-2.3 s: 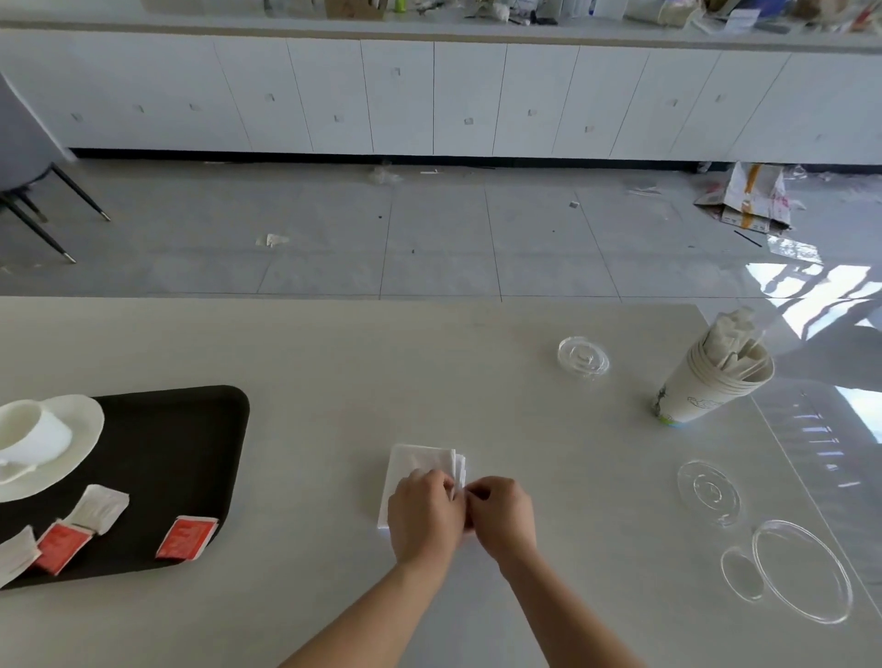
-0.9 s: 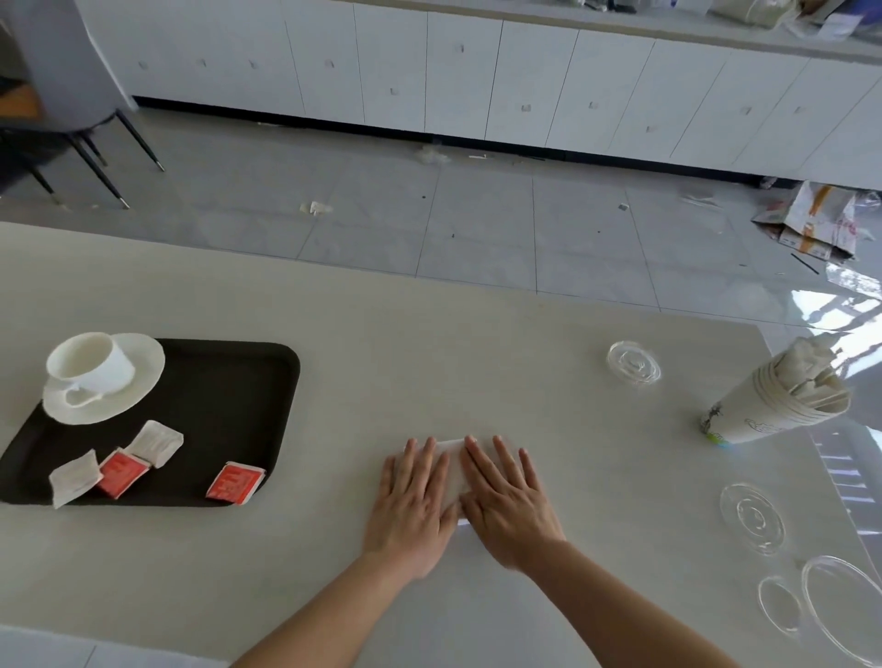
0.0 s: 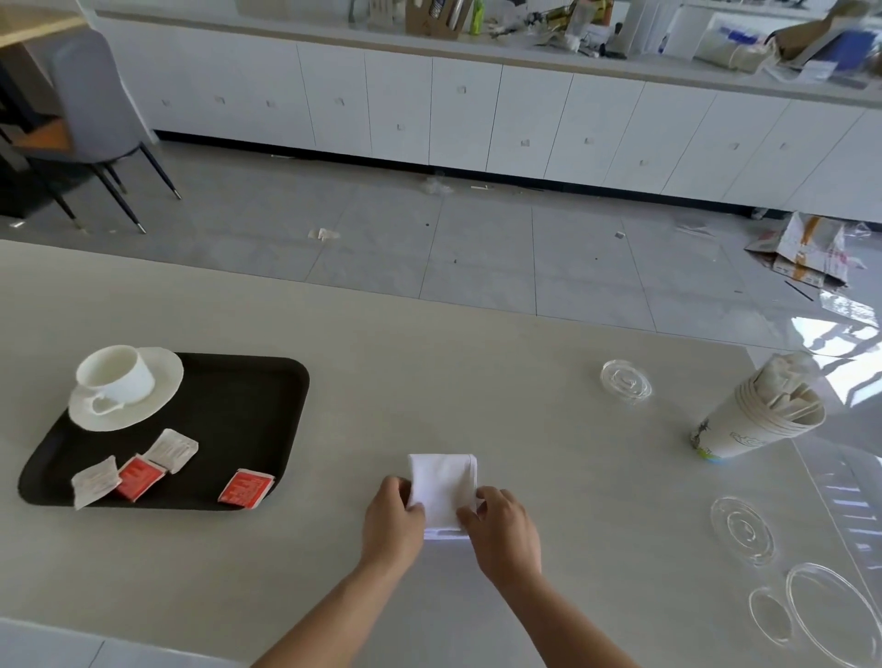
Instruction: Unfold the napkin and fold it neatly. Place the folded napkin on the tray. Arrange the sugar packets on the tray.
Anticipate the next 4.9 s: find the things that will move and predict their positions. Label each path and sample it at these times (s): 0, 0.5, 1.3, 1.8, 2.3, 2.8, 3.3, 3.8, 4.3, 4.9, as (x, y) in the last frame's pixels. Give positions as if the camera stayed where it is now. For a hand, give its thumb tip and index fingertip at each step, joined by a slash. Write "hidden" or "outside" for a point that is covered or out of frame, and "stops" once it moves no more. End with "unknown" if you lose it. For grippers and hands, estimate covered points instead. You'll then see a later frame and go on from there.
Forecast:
white napkin: (444, 493) (357, 469) (240, 419) (251, 392) (254, 390) (257, 390) (255, 390) stops
red sugar packet: (138, 477) (138, 477) (138, 477) (138, 477) (138, 477) (138, 477) (138, 477) (138, 477) (138, 477) (157, 475)
red sugar packet: (247, 488) (247, 488) (247, 488) (247, 488) (247, 488) (247, 488) (247, 488) (247, 488) (218, 483) (200, 470)
white and brown sugar packet: (95, 482) (95, 482) (95, 482) (95, 482) (95, 482) (95, 482) (95, 482) hidden hidden (116, 476)
left hand: (412, 509)/(413, 501) (327, 484)/(328, 468) (210, 426)/(216, 396) (223, 399)/(227, 375) (242, 412)/(240, 383) (241, 418)/(250, 402) (237, 415)/(249, 404) (114, 474)/(115, 456) (126, 509)/(127, 485) (93, 502)/(107, 473)
right hand: (466, 508)/(474, 501) (389, 476)/(384, 474) (262, 429)/(269, 422) (276, 403)/(277, 411) (281, 402)/(284, 402) (261, 409)/(289, 387) (261, 414)/(283, 389) (225, 432)/(226, 421) (233, 489)/(229, 486) (104, 516)/(144, 475)

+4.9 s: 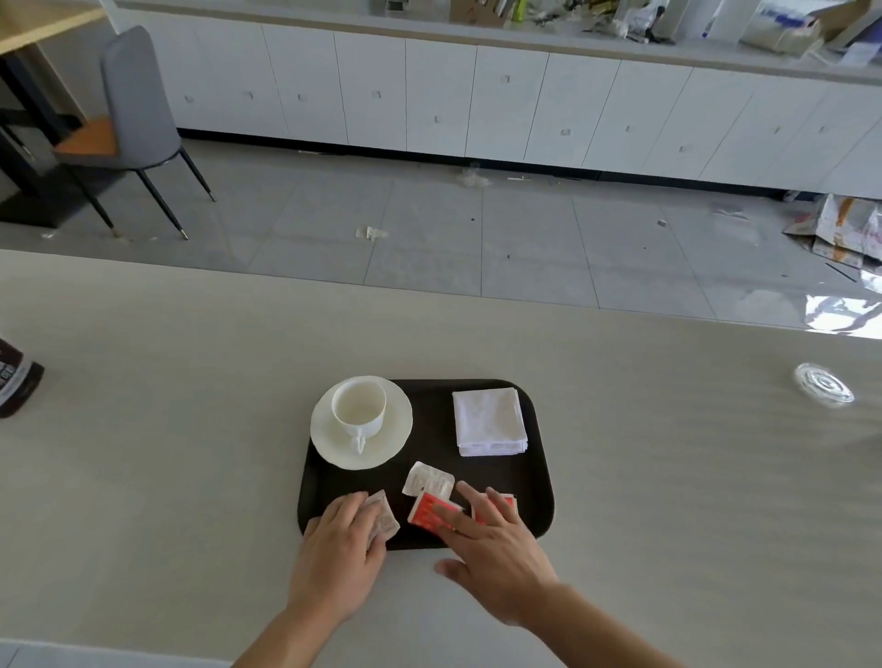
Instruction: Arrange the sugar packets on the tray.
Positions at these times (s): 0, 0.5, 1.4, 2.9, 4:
red sugar packet: (433, 512) (473, 510) hidden (509, 508) (509, 508)
white and brown sugar packet: (382, 515) (385, 516) (383, 508) (415, 523) (423, 527)
white and brown sugar packet: (429, 482) (429, 482) (425, 487) (420, 504) (423, 506)
left hand: (379, 545)/(379, 513) (398, 553)/(383, 522) (386, 547)/(378, 542) (414, 519)/(408, 488) (423, 523)/(428, 519)
right hand: (433, 563)/(427, 514) (464, 514)/(463, 490) (462, 496)/(442, 500) (418, 497)/(413, 467) (439, 502)/(433, 491)

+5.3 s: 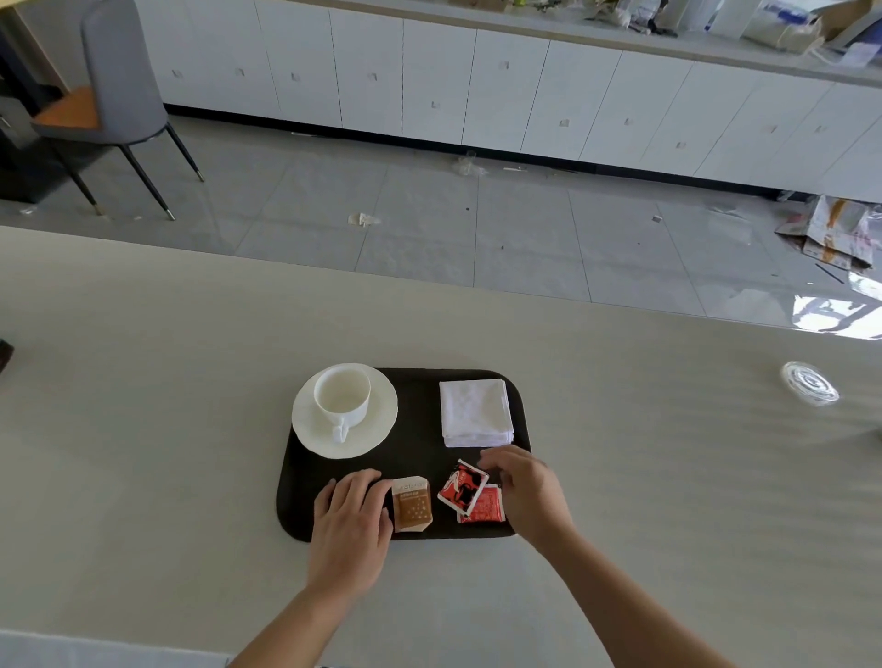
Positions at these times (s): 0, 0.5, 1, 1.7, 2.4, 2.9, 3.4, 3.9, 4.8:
red sugar packet: (463, 488) (456, 484) (456, 484) (456, 484) (457, 488) (475, 494) (456, 500) (452, 503) (445, 503)
red sugar packet: (485, 505) (482, 506) (525, 479) (469, 502) (461, 486) (475, 490) (458, 498) (453, 500) (446, 501)
left hand: (381, 520)/(389, 494) (377, 518)/(386, 492) (377, 520)/(385, 493) (380, 522)/(386, 493) (379, 522)/(387, 494) (379, 524)/(387, 495) (401, 487)/(384, 471) (416, 509)/(408, 481) (418, 513)/(408, 479)
right hand: (507, 474)/(482, 464) (501, 499)/(492, 477) (556, 469)/(530, 471) (478, 487)/(470, 471) (472, 467)/(455, 450) (475, 484)/(484, 474) (462, 491)/(474, 485) (454, 494)/(465, 477) (449, 491)/(464, 479)

